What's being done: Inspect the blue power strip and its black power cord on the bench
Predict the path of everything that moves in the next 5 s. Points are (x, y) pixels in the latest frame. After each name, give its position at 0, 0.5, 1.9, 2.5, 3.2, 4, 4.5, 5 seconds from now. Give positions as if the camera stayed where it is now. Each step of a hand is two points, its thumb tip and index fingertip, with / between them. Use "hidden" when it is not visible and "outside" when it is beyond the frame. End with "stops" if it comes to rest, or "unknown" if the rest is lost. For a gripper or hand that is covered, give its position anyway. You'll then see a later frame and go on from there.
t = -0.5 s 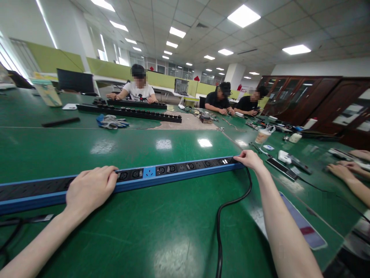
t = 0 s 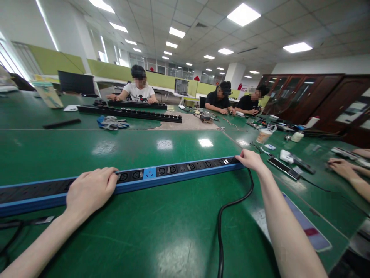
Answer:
black power cord with plug: (230, 204) (243, 201) (240, 204) (242, 203) (241, 204) (241, 204) (243, 205) (244, 206)
right hand: (236, 156)/(241, 158) (249, 149)/(255, 151) (241, 157)/(247, 158) stops

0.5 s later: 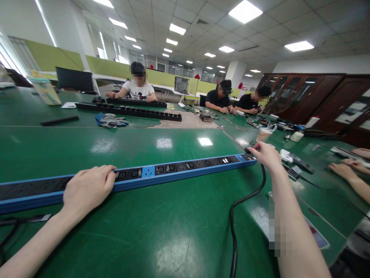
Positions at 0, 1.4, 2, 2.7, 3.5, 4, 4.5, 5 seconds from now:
black power cord with plug: (242, 200) (239, 202) (241, 202) (240, 203) (240, 203) (242, 204) (243, 205) (217, 198)
right hand: (249, 148)/(255, 151) (241, 156)/(247, 157) stops

